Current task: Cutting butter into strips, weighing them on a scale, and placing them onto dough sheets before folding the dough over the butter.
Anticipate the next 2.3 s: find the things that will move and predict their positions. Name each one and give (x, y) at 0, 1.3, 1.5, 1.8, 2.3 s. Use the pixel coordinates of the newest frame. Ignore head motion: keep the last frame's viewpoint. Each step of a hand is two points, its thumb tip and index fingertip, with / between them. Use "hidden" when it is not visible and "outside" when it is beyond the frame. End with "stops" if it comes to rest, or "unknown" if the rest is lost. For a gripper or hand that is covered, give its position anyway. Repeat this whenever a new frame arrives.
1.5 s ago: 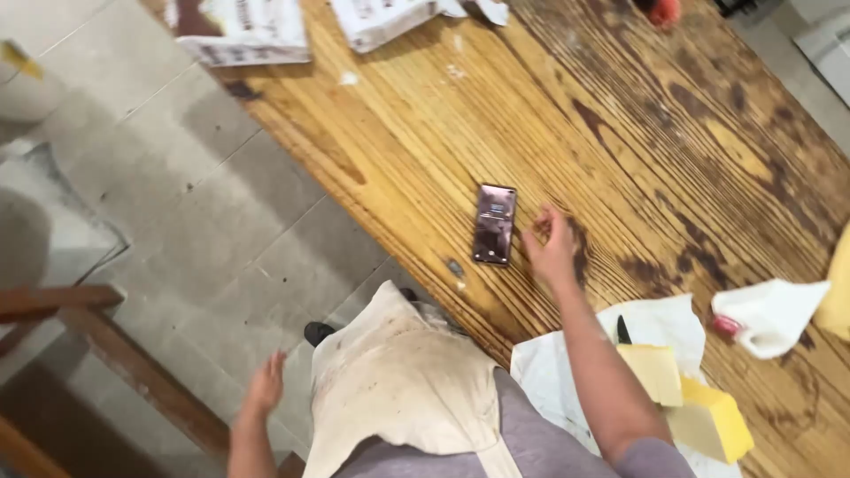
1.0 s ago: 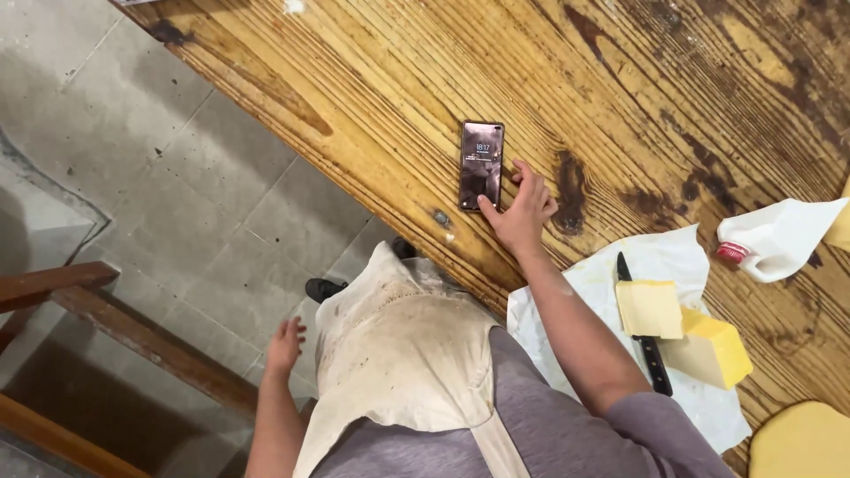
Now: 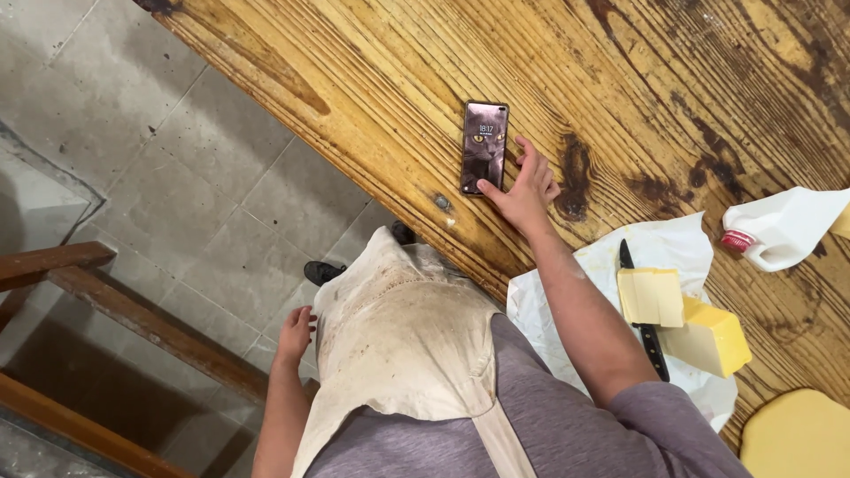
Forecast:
right hand: (479, 183)/(518, 141) (489, 172)/(522, 139) stops

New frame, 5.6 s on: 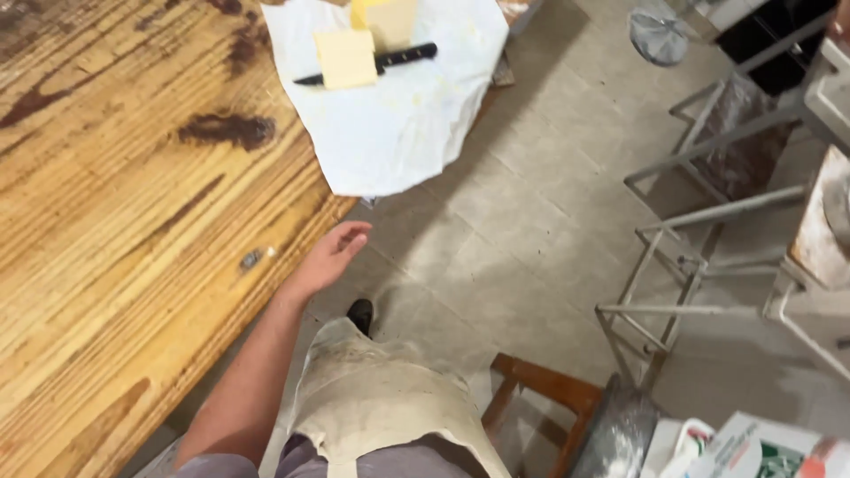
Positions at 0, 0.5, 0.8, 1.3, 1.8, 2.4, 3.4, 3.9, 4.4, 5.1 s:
black-handled knife: (377, 64) (377, 64) (381, 69) (387, 57) (401, 56) (402, 27) (379, 39) (383, 6) (393, 9) outside
pale butter slab: (345, 58) (363, 47) (355, 70) (361, 41) (353, 46) (291, 91) (313, 118) stops
butter strip: hidden hidden hidden hidden hidden (368, 52) (337, 55) (342, 48) (363, 55) (363, 252)
left hand: (362, 238)/(371, 227) (370, 65)/(345, 9) (351, 74)/(347, 55) (379, 61)/(346, 14) (398, 52)/(395, 25) (313, 34)/(302, 49) (308, 37)/(326, 40) (313, 26)/(335, 16) (328, 37)/(347, 23) (348, 260)/(341, 234)
right hand: (483, 447)/(473, 434) (442, 78)/(448, 56) (415, 77)/(416, 59) (420, 64)/(420, 62) (438, 57)/(434, 60) (441, 43)/(446, 52) (416, 62)/(409, 48) (424, 36)/(418, 17) (444, 32)/(438, 18) (463, 20)/outside

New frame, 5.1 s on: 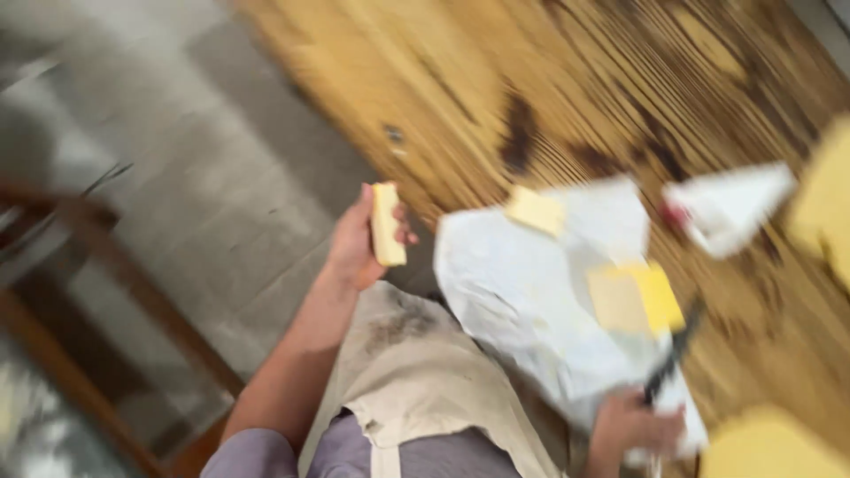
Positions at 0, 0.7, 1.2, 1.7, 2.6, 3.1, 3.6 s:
black-handled knife: (675, 351) hidden hidden hidden hidden hidden (678, 373)
pale butter slab: (535, 210) (537, 210) (405, 189) (216, 158) outside outside hidden
butter strip: (386, 223) (184, 324) outside outside outside outside hidden
left hand: (369, 192)/(399, 194) (101, 330)/(134, 310) outside outside outside (238, 270)/(254, 272) (354, 279)/(360, 277)
right hand: (642, 392)/(676, 401) (534, 222)/(553, 192) unknown

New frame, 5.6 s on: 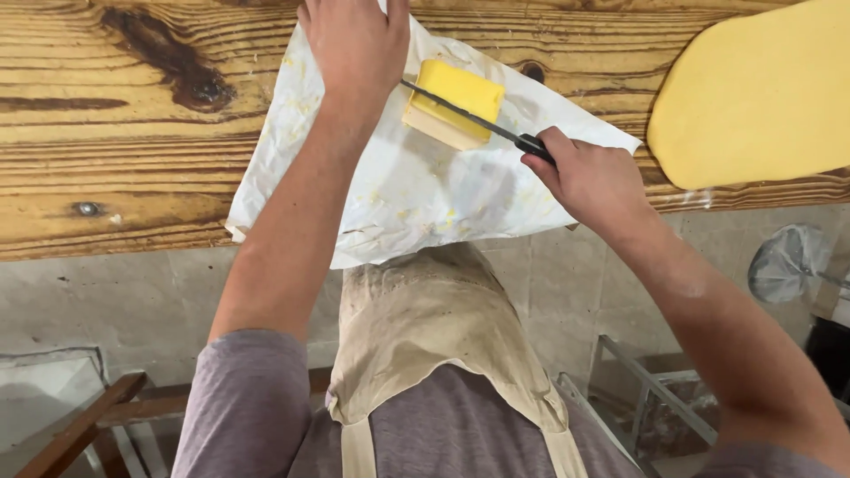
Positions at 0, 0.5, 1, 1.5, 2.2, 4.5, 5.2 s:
black-handled knife: (485, 125) (477, 143) (468, 140) (463, 139) (451, 155) hidden outside
large yellow butter block: (453, 104) (453, 104) (458, 107) (455, 110) (471, 129) stops
butter strip: hidden hidden hidden hidden (454, 175) hidden outside
right hand: (529, 159)/(556, 148) (506, 162)/(530, 154) (493, 159)/(509, 148) (488, 164)/(507, 143) (499, 184)/(502, 162) (163, 351)/(173, 366) outside

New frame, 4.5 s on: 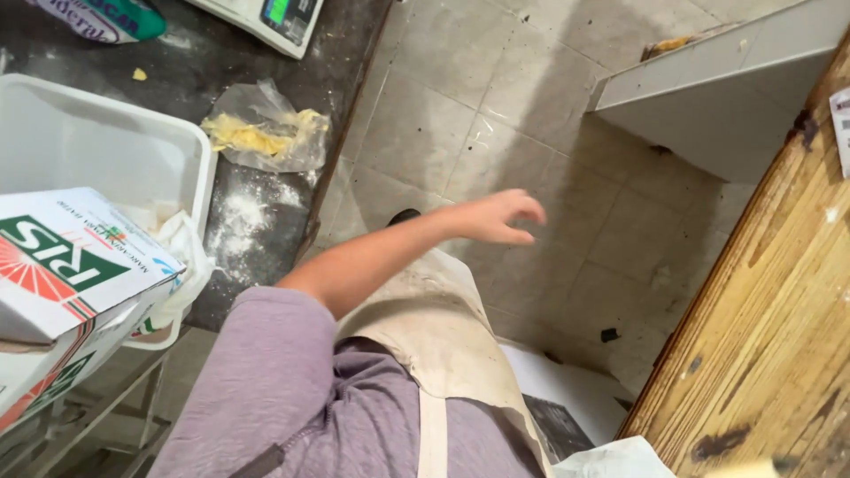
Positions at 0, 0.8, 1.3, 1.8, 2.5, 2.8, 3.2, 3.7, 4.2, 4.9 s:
black-handled knife: hidden (533, 179) (548, 158) (559, 197) (570, 253) outside outside outside outside outside
butter strip: hidden (527, 139) (405, 72) hidden hidden hidden hidden hidden hidden hidden
butter strip: hidden (543, 140) (551, 141) (561, 178) (575, 235) outside outside outside stops
left hand: (533, 242)/(543, 222) (560, 162)/(523, 110) (393, 49)/(404, 47) outside (578, 242)/(565, 205) (495, 278)/(491, 267) (552, 342)/(551, 329) outside outside outside
right hand: (670, 443)/(673, 466) (520, 238)/(529, 232) (530, 224)/(516, 229) (547, 253)/(536, 254) (551, 304)/(542, 301) outside outside outside outside outside

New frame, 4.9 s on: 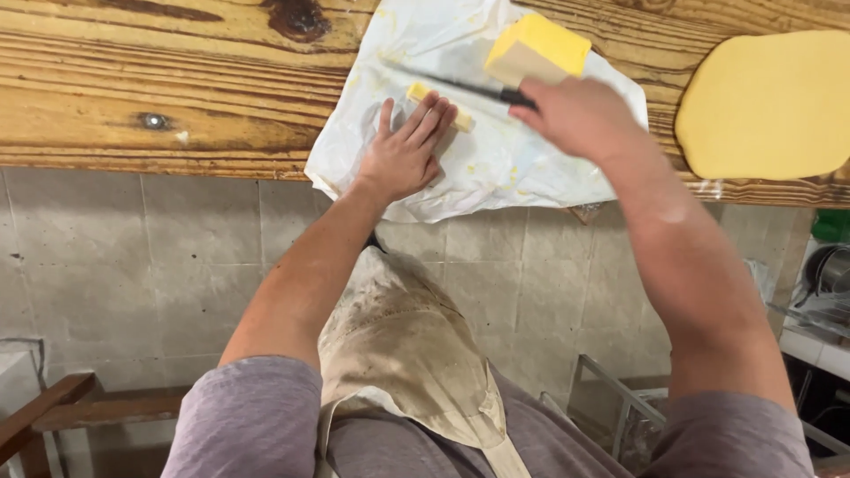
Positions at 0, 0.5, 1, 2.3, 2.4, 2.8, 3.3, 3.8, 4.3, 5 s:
black-handled knife: (475, 90) (615, 84) hidden hidden hidden hidden hidden hidden (576, 89) (576, 89)
stack of butter strips: hidden hidden hidden outside outside outside outside (379, 460) (600, 374) (765, 187)
left hand: (437, 158)/(452, 112) (341, 140)/(341, 75) outside outside outside outside outside (372, 471)/(408, 423) (594, 389)/(600, 333) (783, 209)/(760, 154)
right hand: (516, 110)/(535, 102) (601, 131)/(614, 129) (204, 189)/(207, 167) outside outside outside outside outside/(403, 471) (627, 394)/(628, 376) (841, 159)/(839, 158)

